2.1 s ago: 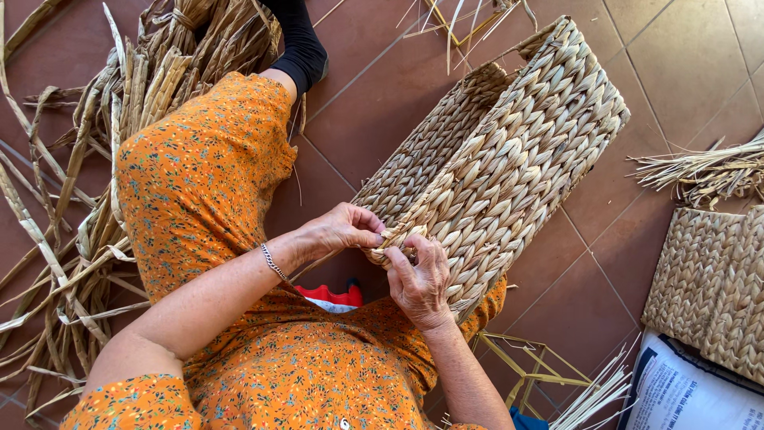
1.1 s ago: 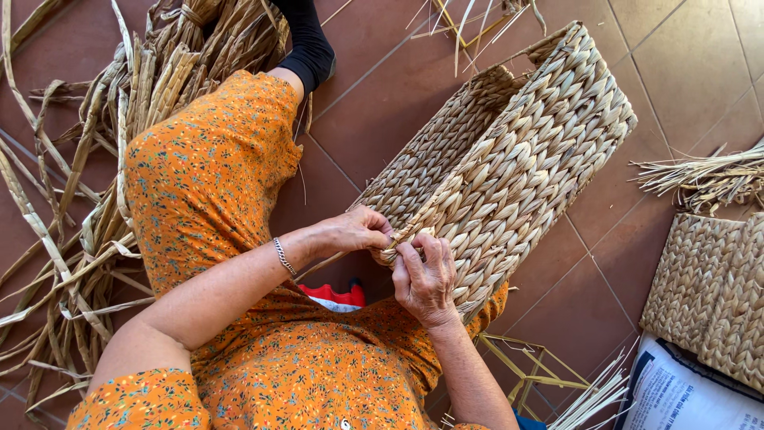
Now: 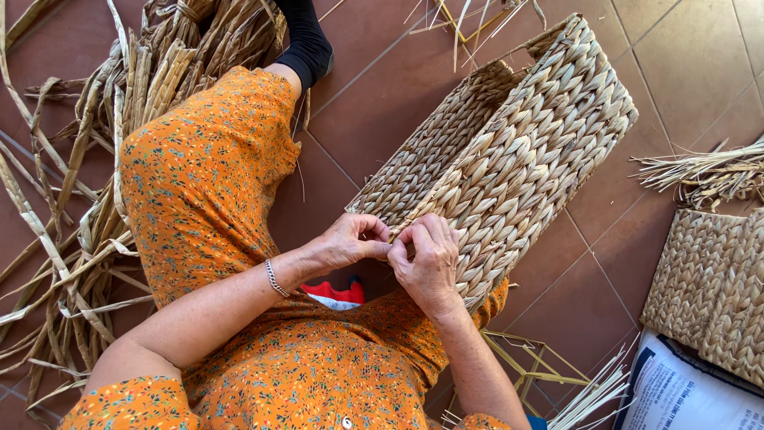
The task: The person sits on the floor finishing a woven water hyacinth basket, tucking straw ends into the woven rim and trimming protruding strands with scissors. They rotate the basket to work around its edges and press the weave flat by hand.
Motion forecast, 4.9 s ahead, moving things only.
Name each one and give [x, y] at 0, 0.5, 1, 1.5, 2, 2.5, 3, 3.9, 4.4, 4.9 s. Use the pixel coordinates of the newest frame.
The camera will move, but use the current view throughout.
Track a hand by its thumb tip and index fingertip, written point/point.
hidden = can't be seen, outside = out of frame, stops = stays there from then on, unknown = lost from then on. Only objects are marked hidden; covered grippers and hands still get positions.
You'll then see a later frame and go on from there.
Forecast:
dried water hyacinth strand: [392, 239] [394, 238] [392, 238] [395, 240] [361, 252] [345, 224] [328, 191] [372, 209] [380, 212] [388, 214]
left hand: [391, 250]/[390, 245] [393, 252]/[388, 248] [387, 251]/[391, 214] [387, 248]/[388, 239] [371, 262]/[373, 234] [350, 229]/[348, 224] [317, 186]/[319, 177] [381, 230]/[383, 221] [386, 234]/[387, 223] [393, 239]/[394, 225]
right hand: [399, 242]/[404, 243] [399, 242]/[406, 243] [404, 238]/[411, 241] [395, 248]/[410, 241] [397, 241]/[410, 236] [386, 256]/[396, 231] [384, 261]/[390, 249] [389, 258]/[395, 247] [392, 259]/[400, 248] [397, 249]/[402, 244]

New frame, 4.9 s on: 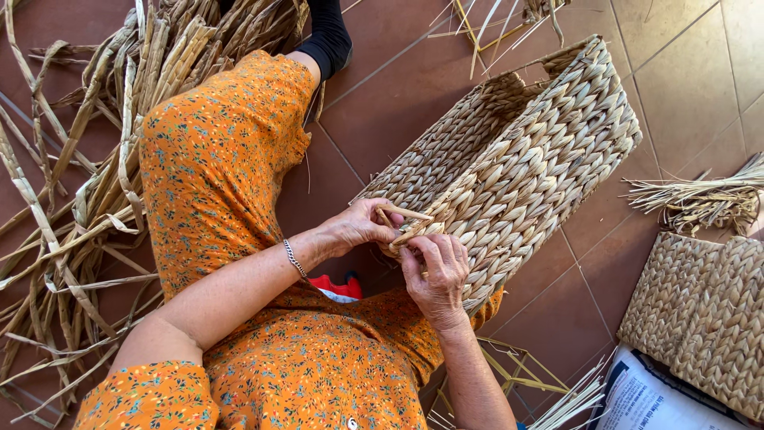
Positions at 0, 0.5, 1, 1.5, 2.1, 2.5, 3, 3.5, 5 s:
dried water hyacinth strand: [396, 213] [401, 213] [410, 241] [427, 308] [466, 316] [336, 184] [356, 172] [365, 200] [384, 219]
left hand: [397, 238]/[399, 224] [399, 236]/[411, 222] [391, 224]/[392, 222] [395, 249]/[401, 225] [400, 253]/[399, 240] [377, 216]/[384, 222] [362, 189]/[362, 159] [354, 168]/[368, 190] [393, 241]/[397, 229]
right hand: [404, 247]/[411, 242] [408, 247]/[416, 241] [435, 260]/[437, 263] [465, 385]/[464, 384] [536, 399]/[522, 395] [436, 236]/[439, 223] [392, 265]/[405, 236] [396, 257]/[407, 241] [393, 262]/[412, 245]

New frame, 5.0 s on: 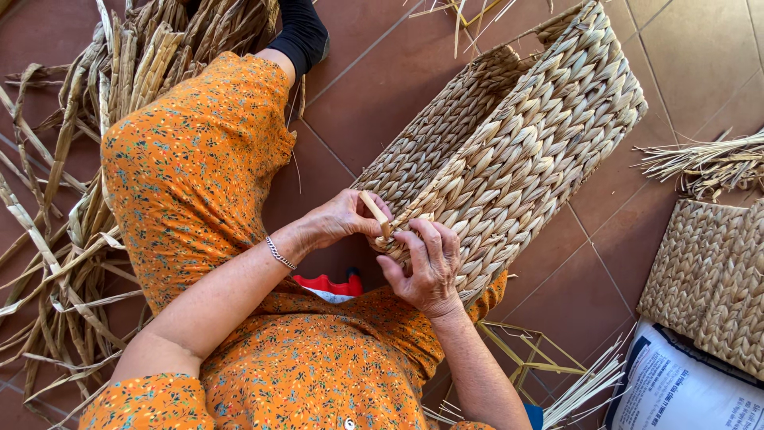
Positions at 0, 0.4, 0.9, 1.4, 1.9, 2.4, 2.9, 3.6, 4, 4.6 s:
dried water hyacinth strand: [375, 210] [375, 211] [401, 242] [449, 273] [447, 222] [365, 171] [361, 173] [364, 195] [365, 210] [367, 214]
left hand: [385, 232]/[390, 219] [384, 226]/[392, 227] [379, 223]/[381, 222] [391, 246]/[387, 224] [390, 238]/[386, 216] [384, 213]/[388, 223] [377, 182]/[384, 171] [361, 188]/[369, 201] [371, 215]/[378, 208] [375, 232]/[384, 221]
right hand: [384, 254]/[401, 236] [396, 232]/[400, 222] [426, 259]/[422, 264] [533, 306]/[515, 303] [560, 232]/[549, 227] [402, 205]/[405, 200] [399, 229]/[402, 224] [401, 237]/[393, 232] [402, 240]/[393, 234] [403, 244]/[395, 237]

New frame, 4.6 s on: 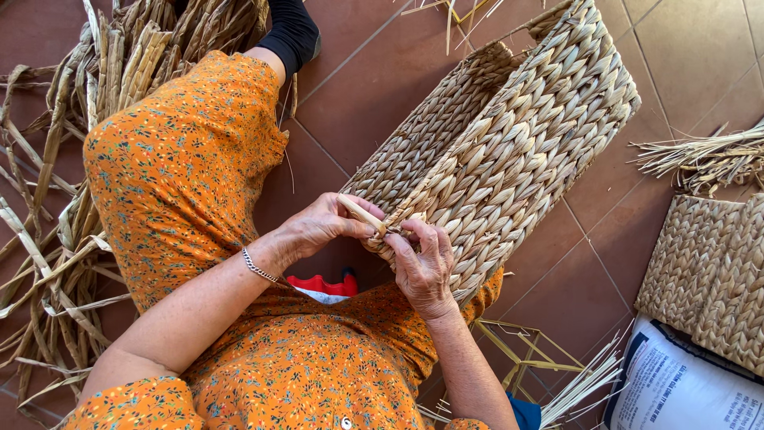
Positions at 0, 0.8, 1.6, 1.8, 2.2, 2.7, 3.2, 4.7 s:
dried water hyacinth strand: [362, 213] [370, 210] [398, 236] [405, 253] [431, 264] [444, 255] [444, 261] [394, 216]
left hand: [369, 231]/[379, 219] [376, 228]/[387, 226] [378, 226]/[383, 214] [377, 229]/[382, 218] [372, 226]/[383, 218] [383, 232]/[377, 228] [382, 233]/[377, 225] [385, 216]/[391, 214]
right hand: [398, 242]/[389, 235] [393, 236]/[397, 231] [428, 252]/[429, 257] [450, 283]/[450, 285] [482, 296]/[489, 300] [512, 293]/[528, 270] [420, 246]/[413, 239] [407, 238]/[399, 217]

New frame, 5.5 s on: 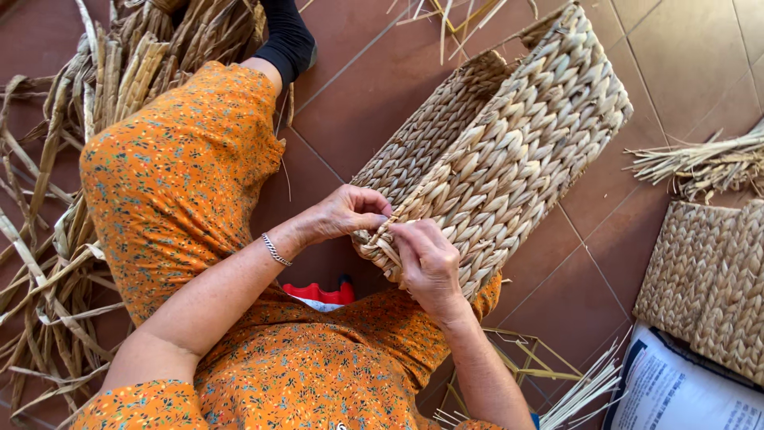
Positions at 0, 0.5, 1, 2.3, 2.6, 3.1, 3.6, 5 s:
rectangular woven water hyacinth basket: [492, 155] [495, 155] [493, 155] [482, 181] [479, 184] [479, 179] [424, 131] [361, 145]
dried water hyacinth strand: [388, 223] [389, 202] [386, 175] [404, 170] stops
left hand: [385, 223]/[391, 219] [384, 164]/[380, 155] [382, 126]/[379, 132] [376, 219]/[370, 231] [379, 222]/[382, 224] [398, 230]/[394, 240] [365, 261]/[353, 248] [281, 187]/[289, 195]
right hand: [400, 238]/[397, 221] [395, 243]/[399, 217] [387, 245]/[389, 234] [467, 293]/[474, 275] [448, 290]/[458, 269] [441, 289]/[439, 275] [453, 249]/[442, 232] [400, 324]/[400, 325]

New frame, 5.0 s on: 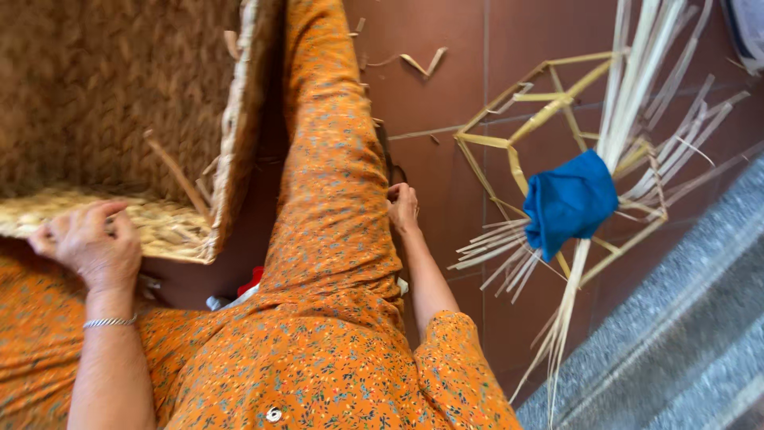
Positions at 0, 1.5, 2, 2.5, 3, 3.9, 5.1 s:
rectangular woven water hyacinth basket: [107, 102] [161, 56] [149, 55] [179, 47] [170, 43] [164, 44] [176, 66]
dried water hyacinth strand: [179, 176] [200, 155] [169, 142] [225, 135] [215, 136] [161, 122] [236, 119]
metal scissors with loop handles: [389, 167] [266, 178] [279, 180] [242, 151] [253, 158] [253, 154] [261, 81]
left hand: [109, 218]/[125, 215] [236, 178]/[238, 174] [215, 162]/[220, 163] [246, 150]/[250, 154] [241, 160]/[241, 161] [212, 140]/[219, 146] [258, 123]/[267, 131]
right hand: [386, 183]/[392, 182] [288, 206]/[251, 163] [291, 200]/[275, 166] [265, 191]/[232, 132] [269, 190]/[262, 144] [261, 180]/[261, 141] [272, 106]/[256, 72]

